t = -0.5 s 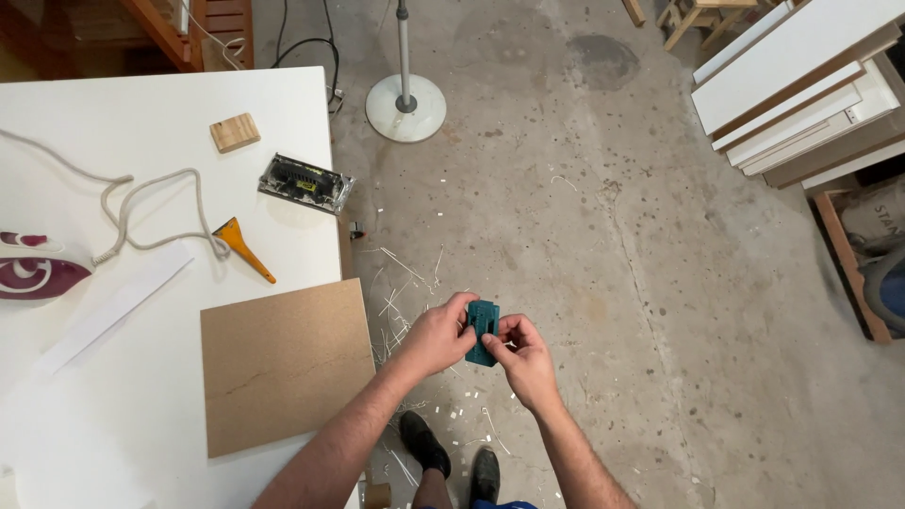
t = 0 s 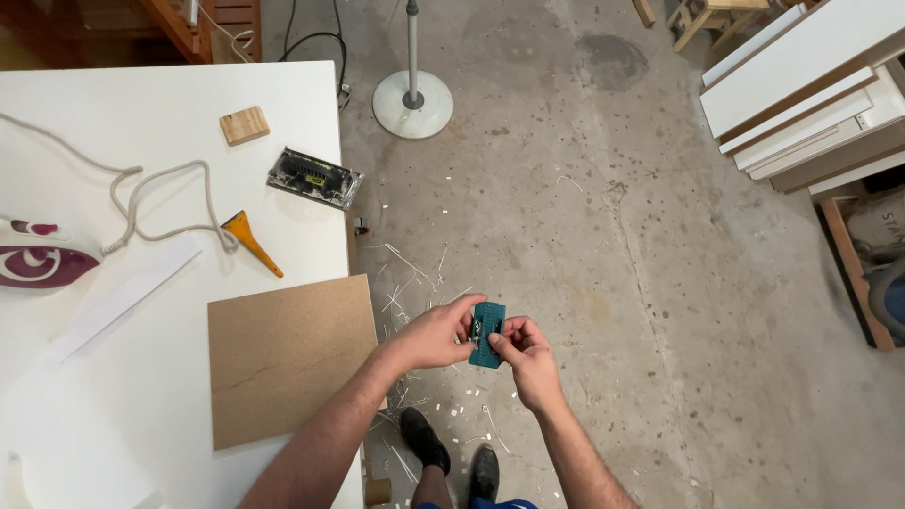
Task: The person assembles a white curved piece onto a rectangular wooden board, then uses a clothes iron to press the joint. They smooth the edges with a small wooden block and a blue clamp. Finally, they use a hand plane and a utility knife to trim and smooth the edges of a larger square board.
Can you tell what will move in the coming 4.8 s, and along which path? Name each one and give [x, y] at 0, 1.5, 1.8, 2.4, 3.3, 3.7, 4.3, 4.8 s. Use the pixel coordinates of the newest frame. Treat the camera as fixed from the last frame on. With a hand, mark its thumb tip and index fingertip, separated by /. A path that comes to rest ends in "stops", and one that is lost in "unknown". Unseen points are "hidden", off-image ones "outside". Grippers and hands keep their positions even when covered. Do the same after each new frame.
teal edge banding trimmer: [486, 335] [508, 317] [496, 314] [473, 320] [493, 331] [504, 332] [294, 225] [277, 225]
left hand: [470, 349]/[483, 297] [450, 314]/[452, 311] [424, 308]/[428, 304] [462, 318]/[467, 284] [491, 321]/[493, 293] [458, 299]/[453, 263] [331, 303]/[307, 276] [327, 303]/[306, 278]
right hand: [491, 337]/[499, 331] [515, 320]/[521, 318] [509, 314]/[510, 311] [478, 325]/[487, 320] [502, 329]/[508, 330] [515, 331]/[521, 333] [299, 224]/[304, 215] [323, 142]/[325, 145]

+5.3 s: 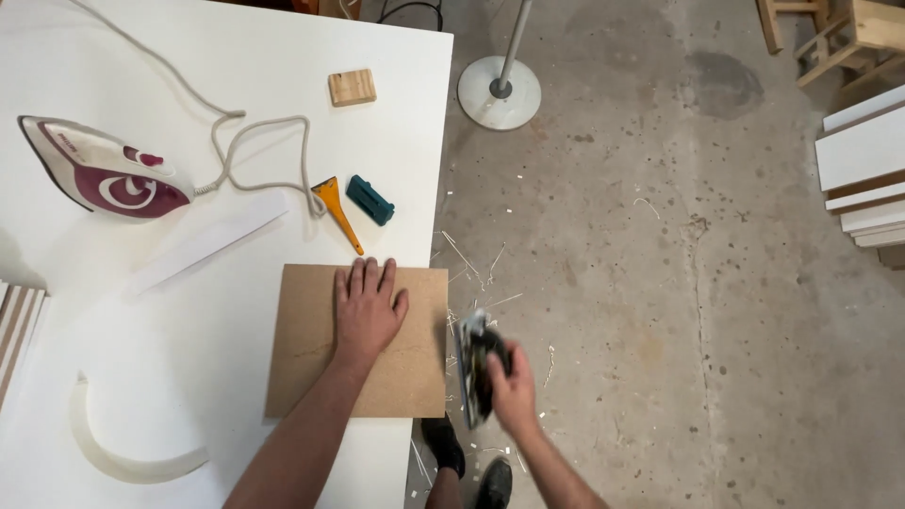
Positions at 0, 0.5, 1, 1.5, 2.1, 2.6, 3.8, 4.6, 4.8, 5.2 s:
black-handled hand sander: [477, 368] [455, 308] [446, 290] [439, 322] [438, 380] [454, 331] [443, 330] [437, 324] [436, 334] [438, 326]
right hand: [492, 357]/[492, 349] [461, 291]/[467, 286] [453, 271]/[457, 268] [442, 310]/[454, 314] [440, 380]/[452, 373] [459, 307]/[460, 311] [445, 319]/[458, 324] [428, 319]/[446, 326] [428, 333]/[443, 337] [431, 320]/[446, 325]

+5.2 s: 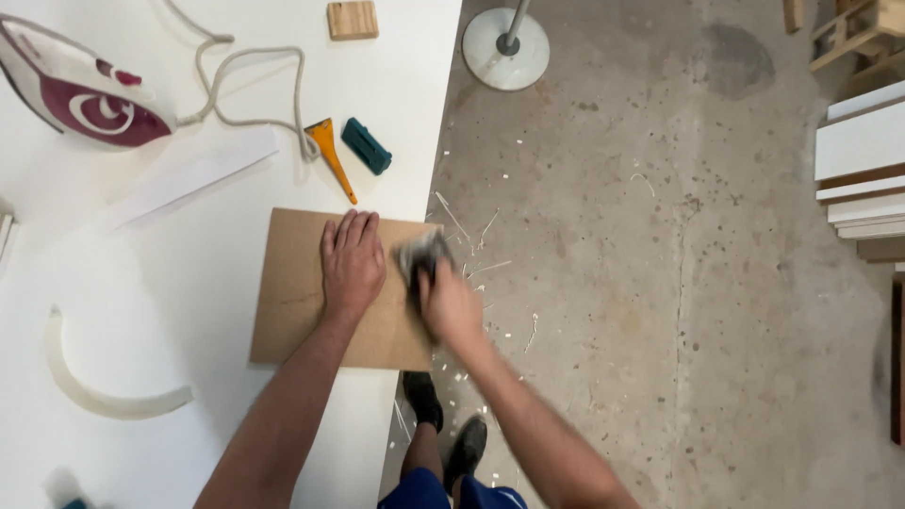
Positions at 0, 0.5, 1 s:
black-handled hand sander: [426, 280] [434, 355] [431, 357]
right hand: [420, 273]/[435, 279] [444, 341]/[445, 329] [435, 350]/[441, 345]

